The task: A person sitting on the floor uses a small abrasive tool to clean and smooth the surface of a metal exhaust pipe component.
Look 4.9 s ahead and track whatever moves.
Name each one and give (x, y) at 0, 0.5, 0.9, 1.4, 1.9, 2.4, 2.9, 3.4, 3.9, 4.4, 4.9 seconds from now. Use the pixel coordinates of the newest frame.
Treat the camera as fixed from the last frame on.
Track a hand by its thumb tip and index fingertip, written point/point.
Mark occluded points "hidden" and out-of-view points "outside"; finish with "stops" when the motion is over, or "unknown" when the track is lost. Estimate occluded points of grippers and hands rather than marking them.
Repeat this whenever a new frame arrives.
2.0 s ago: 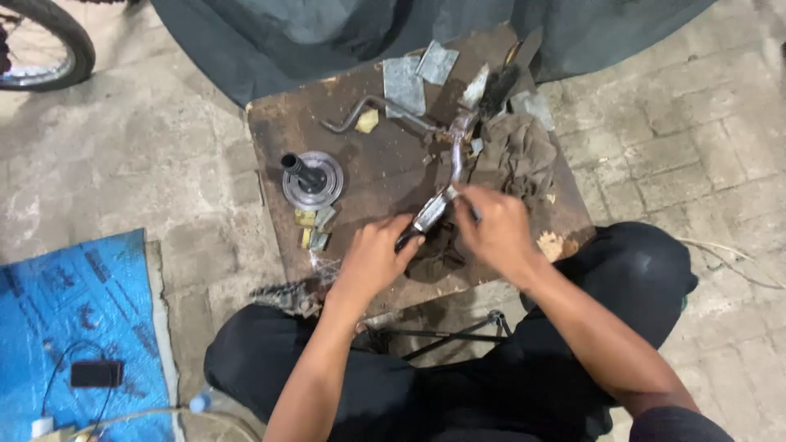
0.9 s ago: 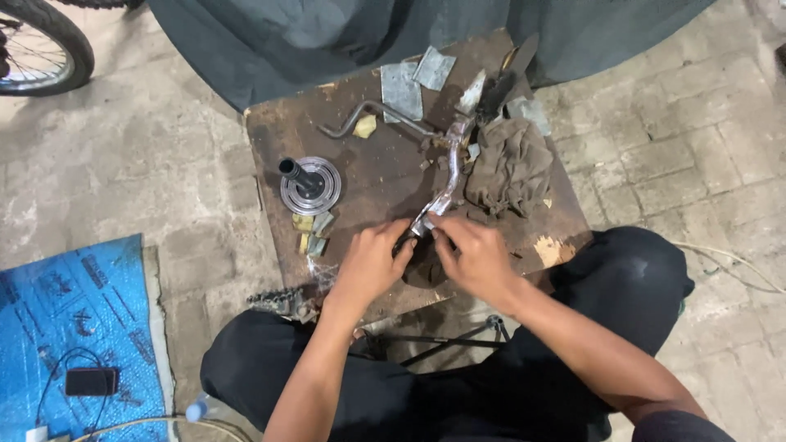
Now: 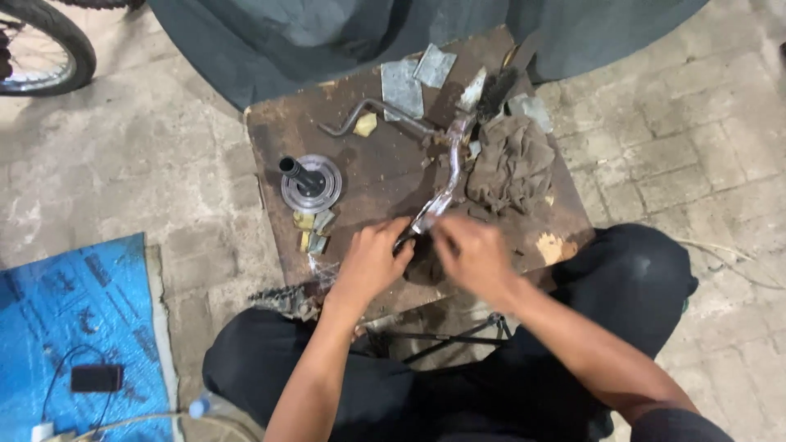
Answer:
thin flat metal blade: (450, 242) (459, 224) (473, 216) (466, 218) (464, 218) (464, 219) (464, 214) (465, 217) (465, 222) (464, 220) (468, 210)
small piece of sandpaper: (427, 221) (442, 202) (454, 206) (443, 211) (442, 212) (440, 213) (442, 209) (442, 211) (439, 217) (439, 214) (443, 205)
right hand: (434, 233)/(430, 229) (451, 213)/(444, 208) (461, 210)/(455, 201) (452, 212)/(451, 211) (446, 215)/(451, 216) (445, 218)/(452, 215) (447, 214)/(450, 211) (448, 216)/(452, 212) (444, 218)/(447, 219) (445, 219)/(447, 216) (448, 209)/(451, 206)

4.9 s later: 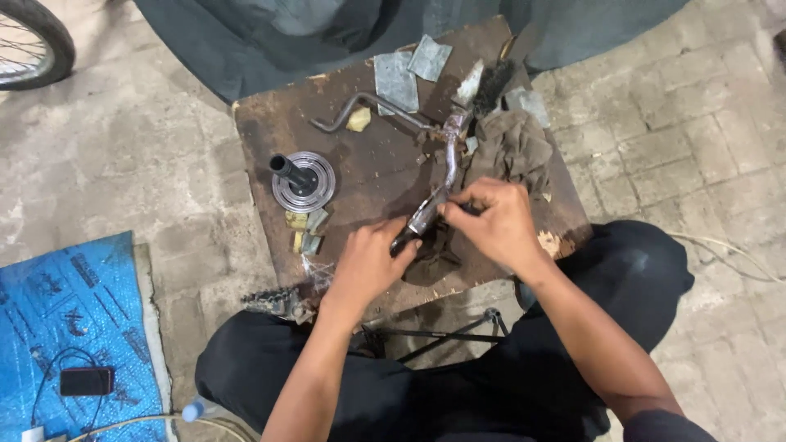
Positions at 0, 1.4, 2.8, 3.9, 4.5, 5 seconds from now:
thin flat metal blade: (467, 207) (476, 192) (474, 202) (466, 208) (470, 210) (468, 218)
small piece of sandpaper: (441, 203) (452, 184) (454, 192) (450, 194) hidden hidden
right hand: (446, 207)/(449, 204) (455, 192)/(461, 189) (460, 194)/(460, 194) (457, 197)/(458, 200) (459, 197)/(459, 200) (454, 208)/(456, 211)

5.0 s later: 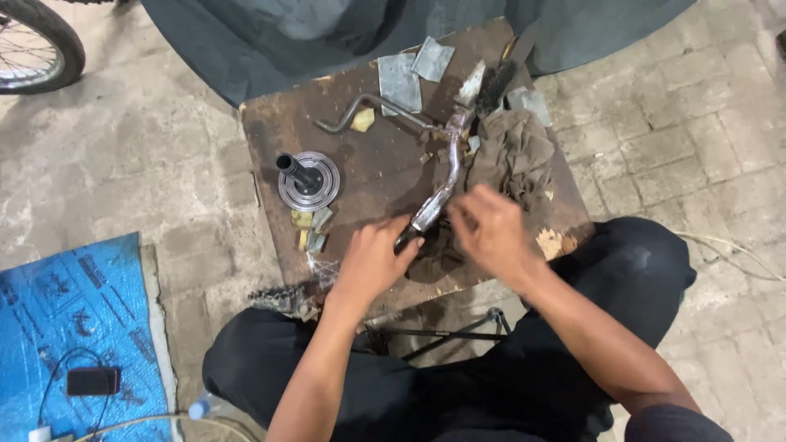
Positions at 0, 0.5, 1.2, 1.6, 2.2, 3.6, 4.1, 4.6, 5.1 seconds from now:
thin flat metal blade: (467, 217) (467, 213) (473, 204) (468, 206) (466, 208) (471, 204) (477, 204) (472, 207) (468, 198)
small piece of sandpaper: hidden (447, 202) (455, 192) (450, 196) (445, 196) (449, 193) (455, 190) stops
right hand: (454, 208)/(455, 210) (453, 204)/(453, 207) (461, 196)/(461, 198) (456, 198)/(457, 199) (453, 201)/(452, 205) (459, 197)/(456, 199) (464, 195)/(462, 197) (460, 198)/(456, 198) (457, 193)/(458, 198)

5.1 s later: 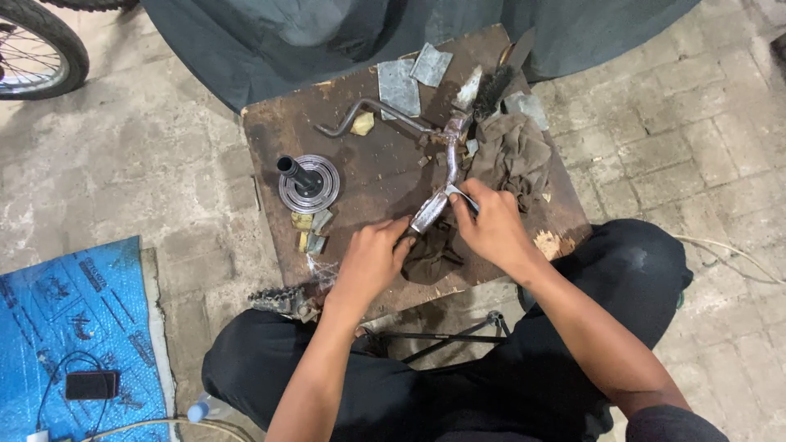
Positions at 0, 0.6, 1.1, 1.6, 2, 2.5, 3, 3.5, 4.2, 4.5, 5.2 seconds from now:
right hand: (456, 195)/(457, 200) (458, 197)/(461, 204) (458, 197)/(464, 210) (453, 198)/(465, 218) (453, 200)/(465, 218) (457, 197)/(468, 217) (456, 194)/(465, 216) (453, 207)/(461, 220) (450, 207)/(459, 219) (450, 205)/(462, 217) (452, 198)/(465, 210)

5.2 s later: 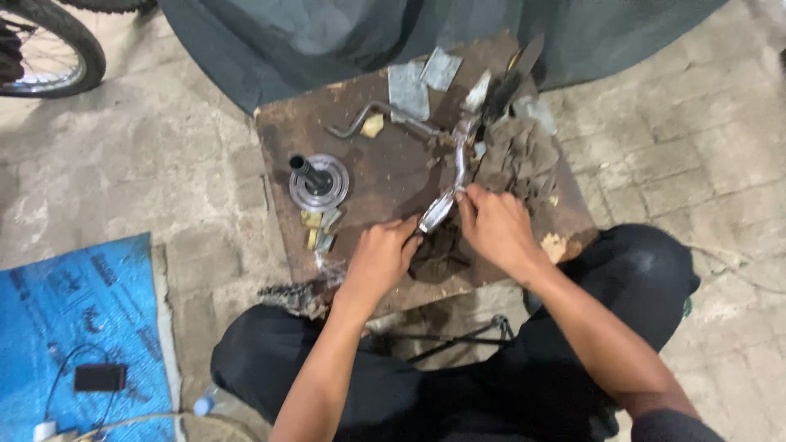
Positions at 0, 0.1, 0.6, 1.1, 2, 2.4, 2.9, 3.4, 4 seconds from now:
thin flat metal blade: (464, 194) (464, 195) (463, 197) (463, 196) (462, 203) (466, 197) (464, 197) (484, 199) (471, 231)
right hand: (459, 198)/(472, 210) (456, 204)/(467, 215) (460, 203)/(473, 221) (461, 196)/(472, 218) (460, 201)/(472, 224) (464, 194)/(473, 220) (462, 196)/(470, 217) (481, 199)/(486, 216) (461, 241)/(461, 233)

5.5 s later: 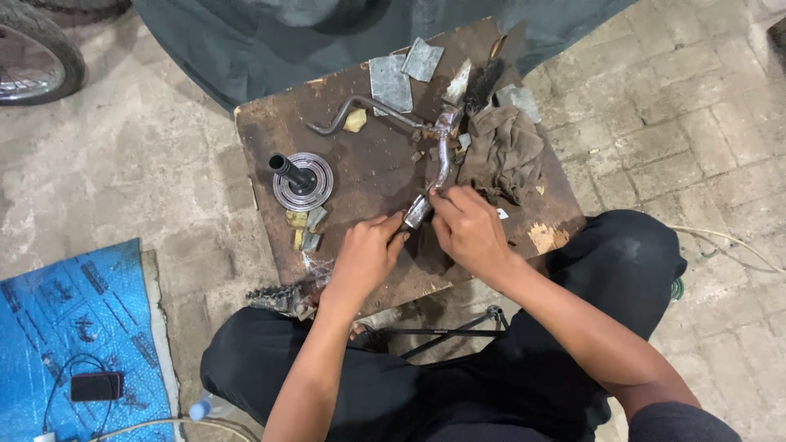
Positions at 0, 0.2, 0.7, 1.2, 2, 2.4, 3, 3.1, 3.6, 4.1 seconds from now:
thin flat metal blade: (490, 216) (490, 216) (490, 216) (488, 215) (484, 214) (469, 213) (451, 227) stops
small piece of sandpaper: hidden hidden hidden hidden (465, 212) (437, 226) (434, 228) stops
left hand: (402, 237)/(404, 216) (403, 237)/(406, 216) (411, 238)/(408, 215) (417, 238)/(406, 213) (421, 228)/(410, 201) (431, 231)/(427, 223) (427, 230)/(428, 225) (425, 228)/(426, 226) (427, 234)/(424, 237) (424, 237)/(426, 233)
right hand: (438, 204)/(429, 197) (419, 246)/(425, 248) (484, 207)/(484, 198) (466, 233)/(467, 221) (462, 211)/(459, 211) (439, 223)/(444, 229) (440, 224)/(438, 227) (433, 233)/(433, 227) (433, 240)/(435, 233) (434, 241)/(435, 235)

